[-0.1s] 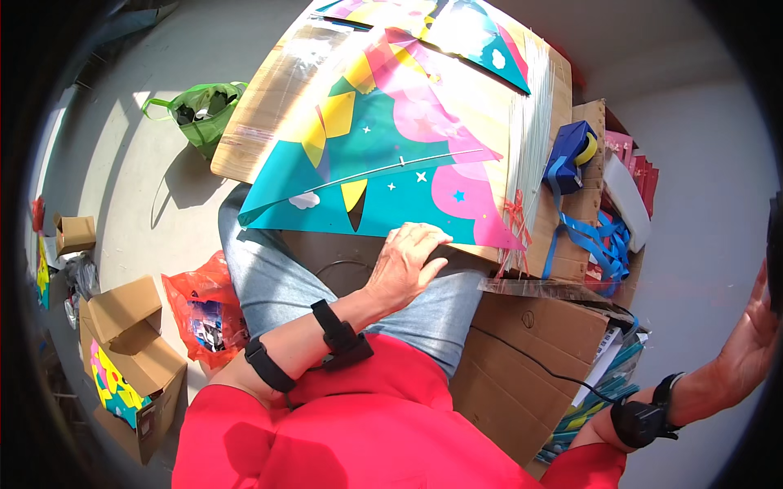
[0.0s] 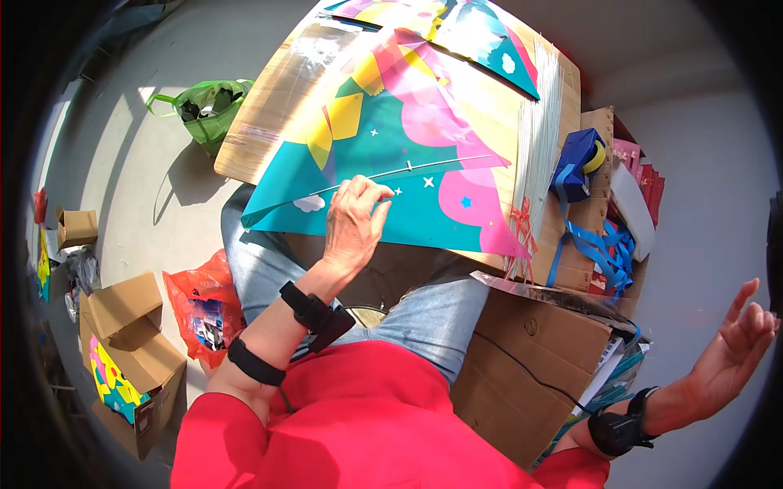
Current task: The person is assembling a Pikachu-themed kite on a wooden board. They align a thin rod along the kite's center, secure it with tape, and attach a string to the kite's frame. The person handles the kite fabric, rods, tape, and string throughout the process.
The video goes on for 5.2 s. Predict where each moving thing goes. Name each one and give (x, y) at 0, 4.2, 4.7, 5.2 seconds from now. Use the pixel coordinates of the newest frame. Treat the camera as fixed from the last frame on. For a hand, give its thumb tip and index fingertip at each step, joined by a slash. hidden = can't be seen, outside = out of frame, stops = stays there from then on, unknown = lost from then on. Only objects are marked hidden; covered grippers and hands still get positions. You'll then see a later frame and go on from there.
teal and pink Pikachu kite: (389, 149) (409, 147) stops
thin white rod with connector: (406, 166) (423, 177) stops
left hand: (395, 209)/(393, 201) (411, 184)/(409, 176) stops

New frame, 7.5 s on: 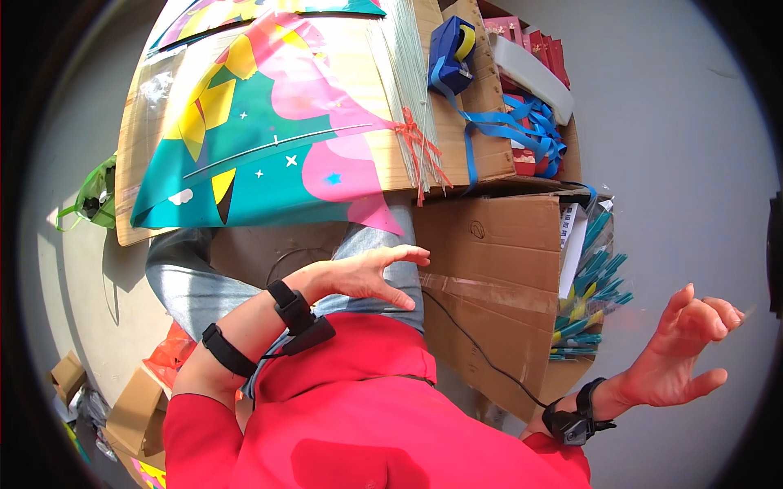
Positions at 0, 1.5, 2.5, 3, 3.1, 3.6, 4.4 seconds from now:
strip of clear tape: (538, 302) (357, 259) (313, 314) (313, 323) (302, 329) hidden hidden
left hand: (409, 306)/(428, 255) (224, 299)/(224, 297) (233, 372)/(236, 362) (175, 286)/(173, 269) (185, 233)/(185, 209) (182, 196)/(185, 142) (233, 172)/(247, 138)
right hand: (716, 391)/(737, 316) (537, 255)/(518, 229) (415, 269)/(423, 261) (378, 193)/(379, 187) (349, 184)/(354, 170) (307, 181)/(321, 139) (287, 118)/(295, 116)

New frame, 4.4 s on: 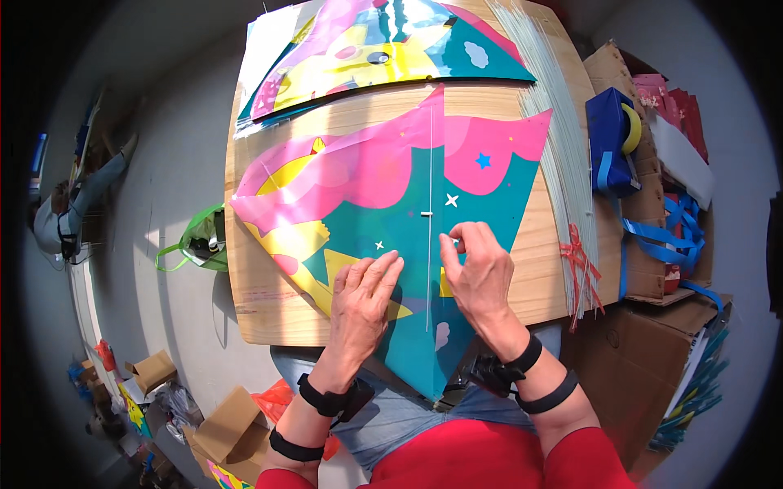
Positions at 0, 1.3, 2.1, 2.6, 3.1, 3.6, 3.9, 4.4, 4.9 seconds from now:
left hand: (380, 291)/(397, 258) (423, 214)/(429, 191) (421, 216)/(431, 193) (422, 213)/(432, 192) (423, 209)/(432, 191) (420, 209)/(433, 191) (408, 210)/(434, 192) stops
right hand: (444, 237)/(454, 236) (426, 271)/(435, 278) (425, 270)/(436, 277) (426, 274)/(436, 278) (450, 296)/(455, 294) (435, 250)/(441, 245) (439, 212)/(439, 207) (435, 207)/(437, 206) (442, 211)/(443, 209)

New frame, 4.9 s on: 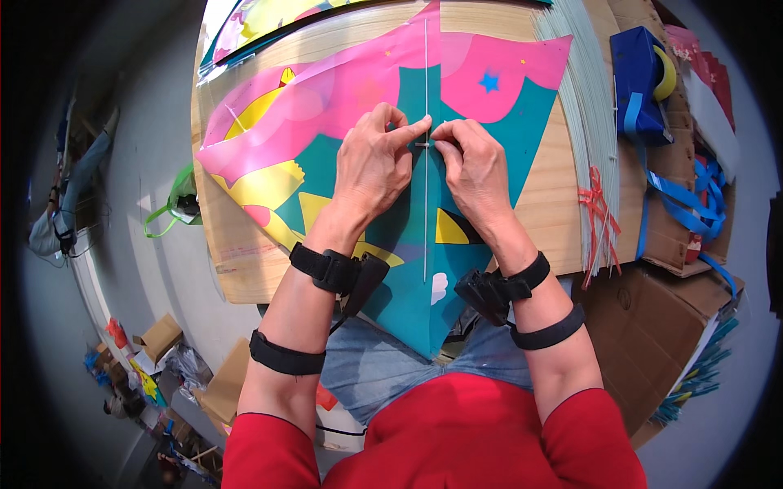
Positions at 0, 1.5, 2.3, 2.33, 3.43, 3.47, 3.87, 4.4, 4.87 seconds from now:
left hand: (396, 147)/(430, 122) (396, 157)/(424, 124) (396, 160)/(423, 128) (396, 160)/(424, 128) (392, 147)/(425, 123) (393, 147)/(426, 123) (413, 147)/(426, 123) (417, 149)/(426, 123) (418, 150)/(426, 122)
right hand: (439, 142)/(440, 140) (429, 145)/(435, 144) (431, 142)/(436, 143) (430, 142)/(436, 143) (461, 201)/(462, 193) (453, 211)/(457, 203) (419, 255)/(439, 243) (417, 285)/(430, 251) (420, 283)/(430, 251)

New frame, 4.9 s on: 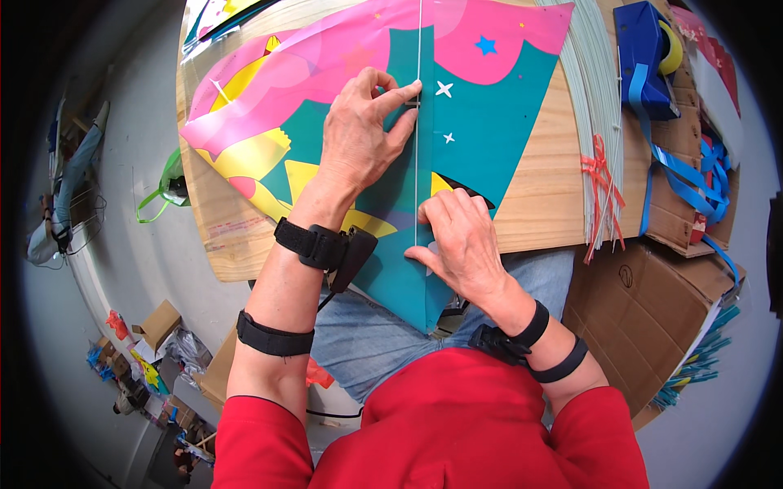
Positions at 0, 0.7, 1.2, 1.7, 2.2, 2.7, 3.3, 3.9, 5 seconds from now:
teal and pink Pikachu kite: (380, 117) (380, 116) (367, 121) (373, 128) (376, 134) (376, 125) (368, 128) (385, 128) (380, 125)
thin white rod with connector: (417, 110) (415, 107) (409, 113) (383, 110) (383, 110) (383, 110) (374, 136) (431, 185) (429, 181)
left hand: (412, 114)/(420, 85) (418, 122)/(418, 83) (415, 131)/(404, 84) (385, 284)/(385, 245) (376, 294)/(365, 248) (305, 274)/(293, 218) (335, 259)/(305, 224) (414, 234)/(413, 210) (406, 229)/(416, 201)
right hand: (416, 253)/(425, 219) (434, 240)/(443, 221) (463, 181)/(464, 150) (464, 70)/(440, 42) (493, 133)/(480, 95) (498, 174)/(503, 152) (469, 93)/(464, 89) (463, 186)/(462, 179) (442, 185)/(446, 182)

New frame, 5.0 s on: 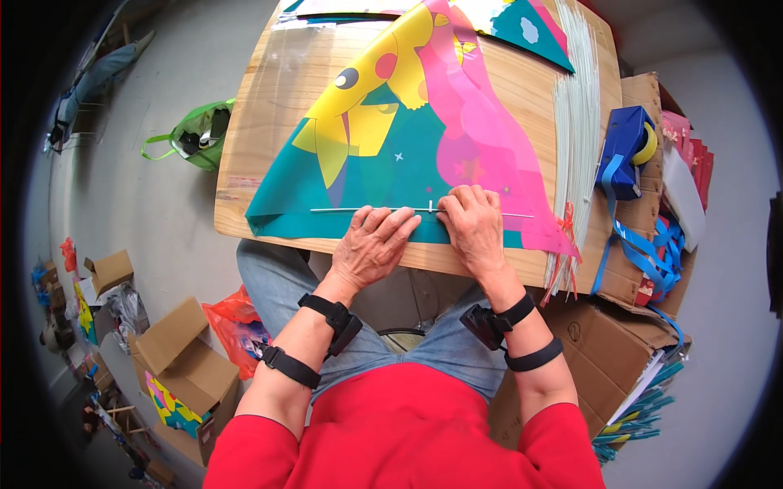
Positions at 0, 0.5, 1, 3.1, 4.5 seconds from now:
left hand: (400, 241)/(417, 218) (420, 221)/(426, 190) (424, 219)/(423, 183) unknown

